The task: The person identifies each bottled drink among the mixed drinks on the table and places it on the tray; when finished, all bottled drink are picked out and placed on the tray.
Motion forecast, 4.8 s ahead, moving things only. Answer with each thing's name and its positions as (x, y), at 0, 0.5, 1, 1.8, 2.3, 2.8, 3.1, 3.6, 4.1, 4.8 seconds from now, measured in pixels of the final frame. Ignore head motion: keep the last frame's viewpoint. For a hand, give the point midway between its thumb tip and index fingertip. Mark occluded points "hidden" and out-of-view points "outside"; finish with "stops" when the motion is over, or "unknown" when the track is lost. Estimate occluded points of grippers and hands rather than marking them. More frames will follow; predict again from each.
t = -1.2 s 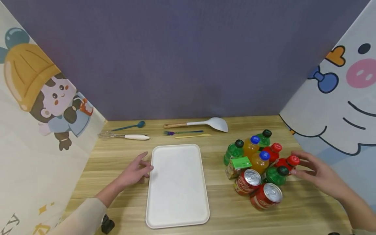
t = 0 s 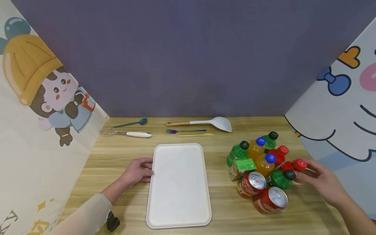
red bottle with red cap: (292, 168) (296, 165) (305, 157) (305, 132) (258, 120) (209, 122) (186, 130) (168, 139) (162, 143) (159, 143)
right hand: (298, 170) (302, 165) (318, 152) (321, 122) (268, 112) (213, 114) (186, 123) (166, 134) (159, 137) (155, 136)

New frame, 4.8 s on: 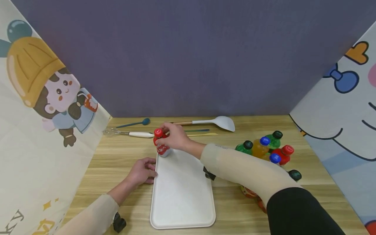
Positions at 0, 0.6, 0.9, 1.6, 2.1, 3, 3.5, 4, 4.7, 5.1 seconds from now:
red bottle with red cap: (283, 155) (283, 155) (283, 155) (283, 155) (283, 155) (283, 155) (286, 158) (285, 157) (288, 157) (292, 155)
right hand: (158, 137) (160, 138) (165, 136) (209, 122) (261, 119) (293, 148) (290, 154) (288, 154) (291, 153) (298, 149)

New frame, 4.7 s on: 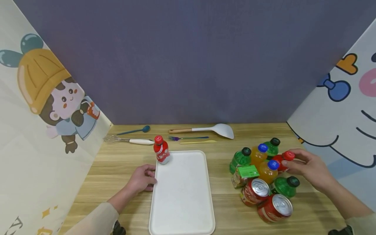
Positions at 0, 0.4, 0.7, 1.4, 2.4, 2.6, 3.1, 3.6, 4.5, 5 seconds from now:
red bottle with red cap: (283, 161) (287, 159) (290, 154) (290, 133) (217, 126) (206, 131) (186, 143) (178, 148) stops
right hand: (288, 159) (295, 154) (301, 148) (303, 122) (221, 117) (207, 123) (186, 137) (176, 142) stops

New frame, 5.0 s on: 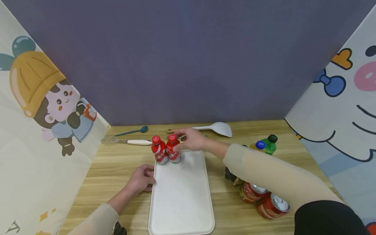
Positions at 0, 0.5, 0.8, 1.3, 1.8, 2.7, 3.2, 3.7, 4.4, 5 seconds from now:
green bottle with black cap: (282, 184) (282, 184) (282, 184) (282, 184) (282, 184) (282, 184) (283, 184) (283, 183) (286, 181) (295, 173)
right hand: (174, 143) (190, 131) (217, 122) (262, 123) (284, 138) (294, 173) (290, 181) (290, 180) (295, 177) (307, 163)

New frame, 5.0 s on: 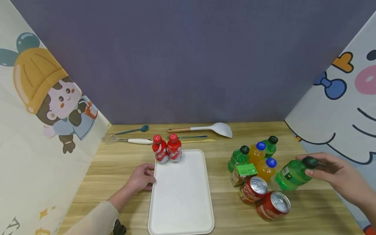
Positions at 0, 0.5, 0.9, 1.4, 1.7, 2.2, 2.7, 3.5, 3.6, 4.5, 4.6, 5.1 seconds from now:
green bottle with black cap: (295, 174) (299, 151) (272, 135) (224, 127) (208, 129) (195, 139) (191, 146) (189, 148) stops
right hand: (307, 165) (313, 139) (283, 123) (230, 116) (212, 120) (195, 131) (191, 139) (191, 141) (191, 141) (209, 131) (216, 128) (253, 124)

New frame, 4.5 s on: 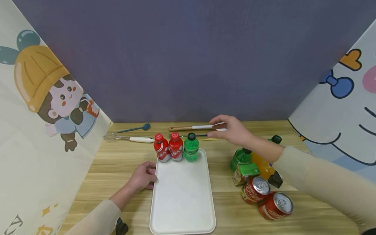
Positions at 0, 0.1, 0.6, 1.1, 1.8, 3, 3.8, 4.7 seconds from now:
green bottle with black cap: (275, 140) (275, 140) (275, 140) (275, 140) (272, 145) (273, 144) (279, 133) (245, 121)
right hand: (211, 130) (218, 128) (256, 123) (280, 132) (277, 140) (276, 142) (289, 124) (255, 108)

